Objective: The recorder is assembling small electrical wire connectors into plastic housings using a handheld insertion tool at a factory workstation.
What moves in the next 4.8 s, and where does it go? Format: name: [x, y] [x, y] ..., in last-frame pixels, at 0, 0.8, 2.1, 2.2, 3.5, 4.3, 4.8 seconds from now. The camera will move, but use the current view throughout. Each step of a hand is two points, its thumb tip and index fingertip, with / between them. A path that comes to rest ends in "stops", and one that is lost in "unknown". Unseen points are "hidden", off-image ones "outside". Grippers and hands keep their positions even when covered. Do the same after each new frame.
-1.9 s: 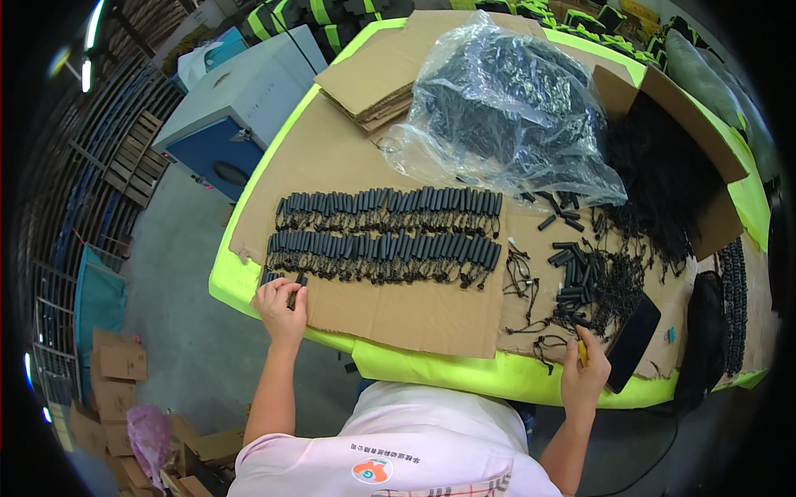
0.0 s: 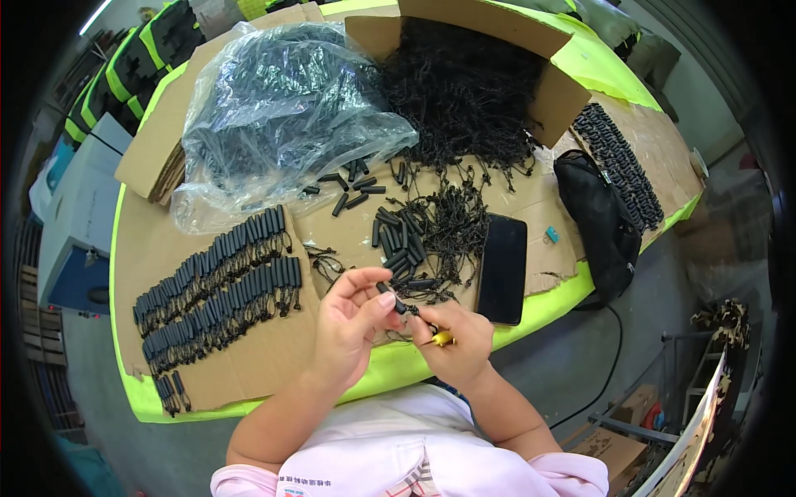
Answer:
yellow-handled insertion tool: [442, 338] [414, 352] [437, 295] [448, 283] [442, 350] [434, 335] [441, 311]
black tube housing with cord: [389, 297] [376, 311] [206, 368] [202, 370] [201, 378] stops
black tube housing with cord: hidden hidden hidden hidden [405, 308] [394, 318] [371, 308]
left hand: [388, 294]/[385, 271] [376, 310]/[369, 284] [214, 371]/[206, 357] [209, 374]/[202, 360] [400, 310]/[400, 282] [394, 321]/[390, 291] [371, 307]/[364, 287]
right hand: [412, 316]/[423, 308] [410, 326]/[408, 324] [425, 292]/[428, 275] [435, 283]/[438, 266] [412, 340]/[416, 330] [402, 338]/[404, 342] [407, 337]/[403, 310]

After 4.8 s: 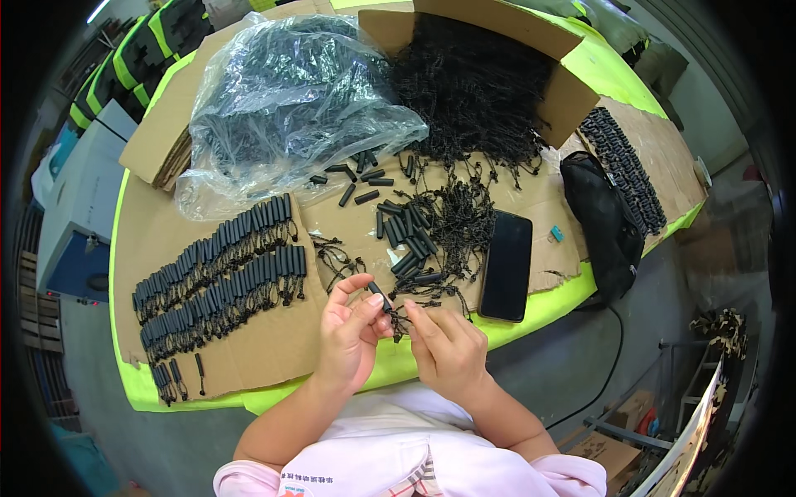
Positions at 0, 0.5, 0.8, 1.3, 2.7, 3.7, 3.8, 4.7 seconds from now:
yellow-handled insertion tool: [447, 305] [453, 284] [457, 272] [494, 228] [433, 360] hidden hidden [465, 224]
black tube housing with cord: [379, 297] [346, 313] [215, 344] [214, 359] stops
black tube housing with cord: hidden hidden hidden hidden [404, 312] [384, 289] [385, 291] [218, 350]
left hand: [377, 298]/[371, 277] [346, 322]/[326, 303] [223, 361]/[215, 345] [333, 274]/[327, 262] [384, 303]/[379, 289] [379, 289]/[373, 268] [381, 291]/[372, 271] [229, 358]/[222, 342]
right hand: [412, 329]/[409, 301] [389, 338]/[380, 304] [445, 270]/[448, 252] [478, 220]/[484, 211] [420, 323]/[426, 322] [416, 326]/[413, 295] [417, 323]/[414, 294] [457, 221]/[464, 214]

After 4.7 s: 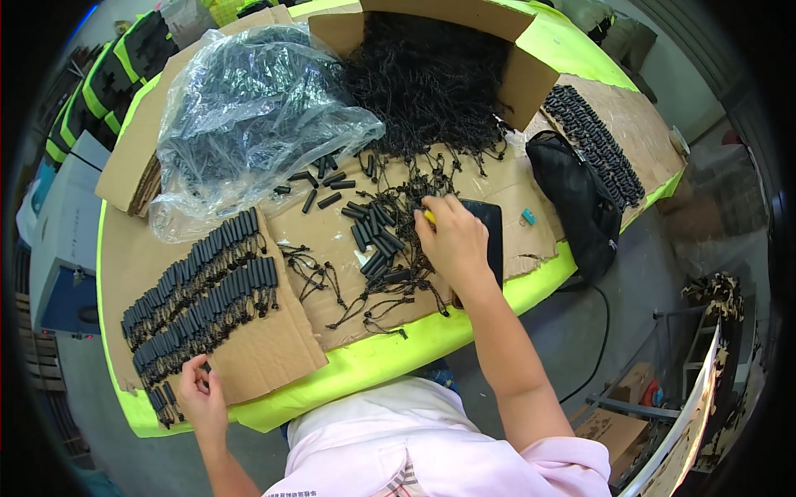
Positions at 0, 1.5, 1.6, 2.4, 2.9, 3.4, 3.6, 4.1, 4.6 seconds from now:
yellow-handled insertion tool: [430, 217] [445, 308] [443, 324] [419, 330] [422, 321] [404, 323] [397, 324] [380, 326] [398, 313]
black tube housing with cord: hidden [394, 274] [391, 285] [369, 295] [376, 299] [350, 294] [343, 295] [320, 308] [210, 374]
left hand: [217, 374]/[208, 359] [387, 272]/[386, 252] [386, 279]/[386, 259] [368, 292]/[361, 266] [377, 301]/[371, 269] [350, 288]/[341, 272] [347, 291]/[334, 275] [337, 306]/[318, 292] [222, 372]/[205, 361]
right hand: [421, 215]/[428, 208] [408, 295]/[416, 287] [406, 304]/[415, 296] [395, 313]/[403, 306] [385, 323]/[390, 316] [395, 322]/[384, 293] [396, 321]/[385, 293] [378, 326]/[371, 297] [389, 314]/[384, 290]

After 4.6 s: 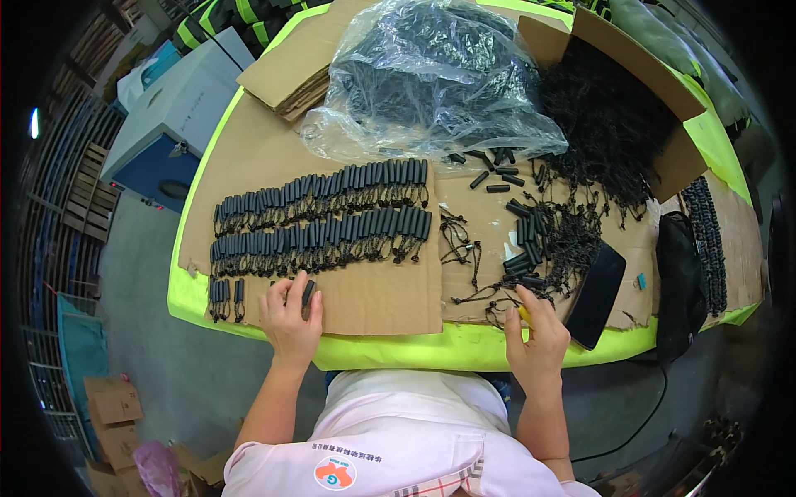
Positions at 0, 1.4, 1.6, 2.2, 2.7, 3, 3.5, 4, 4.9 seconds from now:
yellow-handled insertion tool: [524, 314] [522, 312] [523, 313] [544, 313] [515, 293] [557, 284] [559, 323] [529, 352] hidden
black tube housing with cord: [307, 292] [254, 309] [250, 304] [249, 287] [264, 291] stops
black tube housing with cord: hidden hidden hidden hidden hidden hidden [532, 262] [523, 294] [504, 278]
left hand: [314, 295]/[303, 277] [261, 299]/[254, 299] [256, 295]/[245, 290] [238, 278]/[216, 263] [452, 260]/[456, 246] [501, 253]/[499, 246] [514, 275]/[520, 256] [501, 290]/[504, 270] [492, 277]/[482, 259]
right hand: [514, 312]/[522, 289] [512, 310]/[518, 289] [513, 311]/[521, 291] [532, 303]/[544, 287] [512, 289]/[518, 276] [543, 268]/[546, 263] [541, 300]/[551, 276] [506, 323]/[532, 300] [506, 323]/[516, 295]

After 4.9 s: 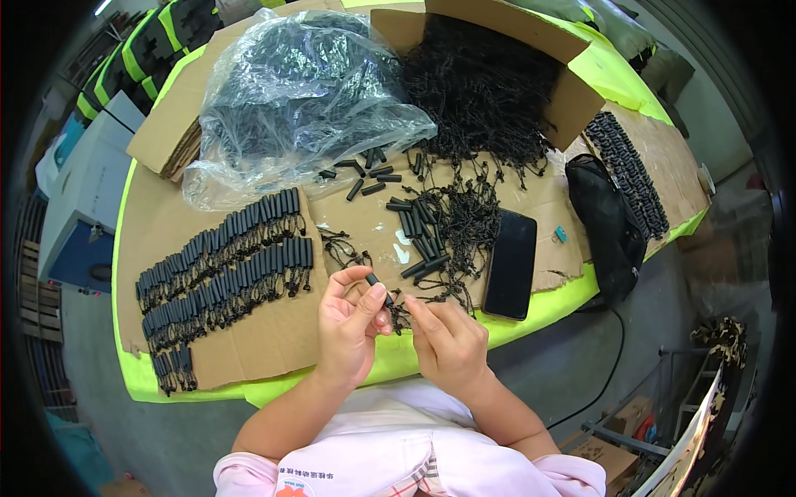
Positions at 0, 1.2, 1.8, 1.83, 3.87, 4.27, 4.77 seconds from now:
yellow-handled insertion tool: hidden [498, 284] [453, 339] [450, 343] [462, 287] [499, 272] [495, 297]
black tube housing with cord: [379, 288] [219, 350] stops
black tube housing with cord: hidden hidden [422, 283] [421, 284] [233, 332] [239, 337] [239, 337]
left hand: [379, 287]/[368, 270] [335, 301]/[330, 288] [414, 296]/[419, 269] [415, 299]/[418, 272] [240, 346]/[233, 329] [403, 282]/[403, 273] [418, 268]/[430, 249]
right hand: [415, 324]/[410, 296] [483, 279]/[475, 268] [427, 322]/[428, 314] [425, 326]/[428, 318] [452, 282]/[464, 274] [483, 270]/[481, 268] [470, 292]/[461, 279]

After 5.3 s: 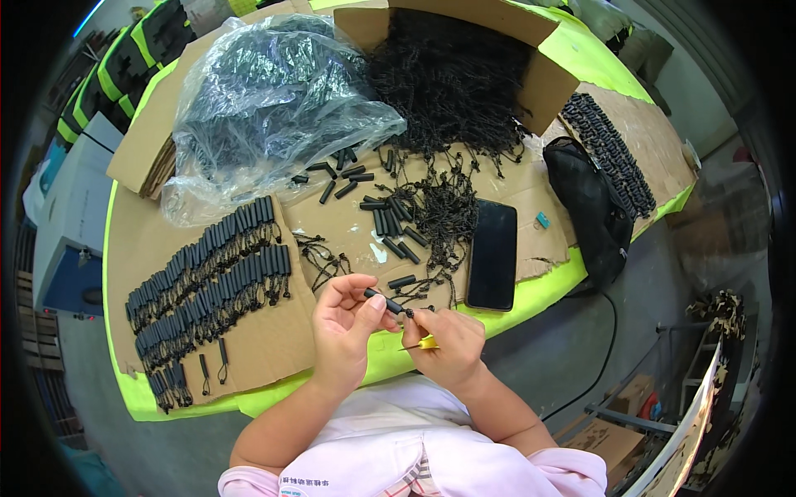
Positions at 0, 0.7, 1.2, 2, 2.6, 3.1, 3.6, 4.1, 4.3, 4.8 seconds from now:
yellow-handled insertion tool: [427, 343] [420, 319] [441, 305] [468, 287] [437, 333] [430, 337] [429, 336] [422, 333] [419, 332] [413, 329]
black tube housing with cord: [383, 301] [379, 296] [368, 306] [229, 357] stops
black tube housing with cord: hidden hidden hidden hidden [391, 300] [379, 311] [389, 308] [373, 295] [370, 298] [336, 314]
left hand: [379, 299]/[372, 282] [382, 297]/[379, 272] [378, 308]/[357, 293] [326, 304]/[331, 290] [391, 300]/[391, 276] [374, 311]/[364, 294] [385, 312]/[379, 283] [368, 293]/[365, 273] [368, 297]/[357, 279] [345, 323]/[333, 304]
right hand: [409, 318]/[417, 314] [405, 326]/[408, 297] [393, 327]/[392, 296] [449, 278]/[456, 269] [410, 326]/[416, 310] [408, 323]/[420, 313] [403, 337]/[407, 311] [408, 330]/[402, 302] [411, 330]/[401, 303] [404, 331]/[404, 303]

